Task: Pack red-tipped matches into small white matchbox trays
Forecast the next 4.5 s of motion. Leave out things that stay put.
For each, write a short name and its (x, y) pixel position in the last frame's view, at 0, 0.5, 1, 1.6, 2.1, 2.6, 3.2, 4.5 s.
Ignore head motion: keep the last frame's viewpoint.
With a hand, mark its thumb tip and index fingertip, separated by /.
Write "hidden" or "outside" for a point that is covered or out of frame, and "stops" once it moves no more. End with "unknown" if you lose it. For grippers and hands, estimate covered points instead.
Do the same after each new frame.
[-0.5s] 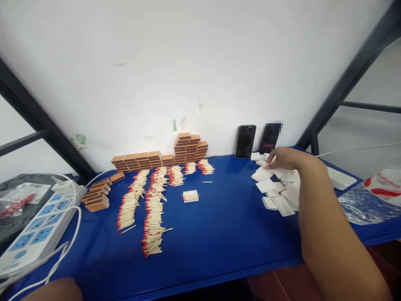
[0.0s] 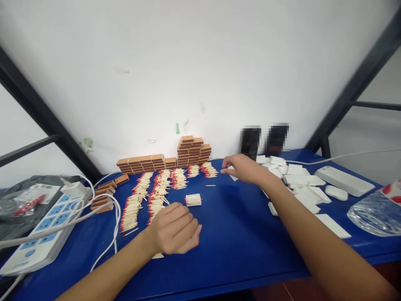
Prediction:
empty white matchbox tray: (232, 175) (220, 190) (209, 195) (209, 195) (208, 184) (179, 195) (171, 193) (175, 205)
left hand: (196, 226)/(198, 230) (174, 190)/(173, 197) (180, 195)/(180, 201) (181, 197)/(183, 201) (183, 200)/(184, 202) (188, 202)/(186, 192) (182, 195)/(174, 190) (186, 201)/(186, 191)
right hand: (222, 171)/(225, 170) (218, 185)/(228, 185) (207, 185)/(208, 186) (201, 176)/(202, 180) (198, 190)/(205, 190) (190, 196)/(188, 200) (199, 197)/(201, 198) (192, 202)/(191, 195)

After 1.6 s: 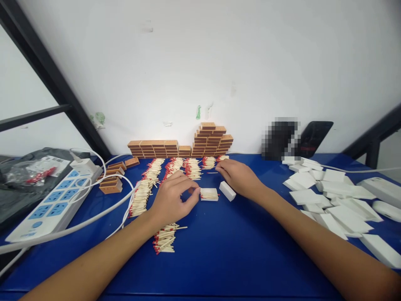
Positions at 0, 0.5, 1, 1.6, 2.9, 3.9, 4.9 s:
white tray with matches: (209, 195) (209, 195) (209, 195) (209, 194) (208, 189) (204, 188) (201, 183)
empty white matchbox tray: (227, 191) (229, 178) (197, 186) (188, 182) (195, 197) stops
left hand: (198, 188)/(200, 193) (199, 191)/(200, 194) (205, 195)/(203, 183) (198, 186)/(188, 179) (203, 193)/(203, 182) (199, 184)/(203, 182) (203, 191)/(200, 178)
right hand: (218, 168)/(218, 173) (215, 183)/(222, 184) (209, 188)/(205, 193) (215, 190)/(217, 192) (209, 195)/(207, 187) (204, 195)/(202, 185) (209, 189)/(205, 180)

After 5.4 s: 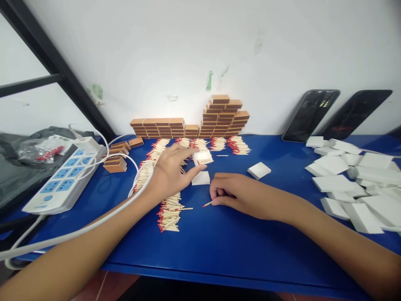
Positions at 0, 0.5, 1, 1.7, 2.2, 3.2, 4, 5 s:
white tray with matches: (202, 157) (210, 169) (210, 167) (212, 172) hidden hidden hidden hidden
empty white matchbox tray: (200, 178) (200, 178) (200, 178) (199, 177) (207, 186) (208, 190) stops
single red-tipped match: (208, 203) (214, 176) hidden hidden hidden hidden hidden hidden
left hand: (205, 166)/(200, 151) (215, 181)/(213, 164) (214, 177)/(213, 162) (216, 186)/(217, 167) (219, 196)/(215, 181) (215, 196)/(216, 180) stops
right hand: (213, 200)/(219, 204) (221, 171)/(222, 174) (220, 166)/(218, 163) (214, 172)/(212, 169) (214, 179)/(210, 178) (218, 181)/(213, 181) stops

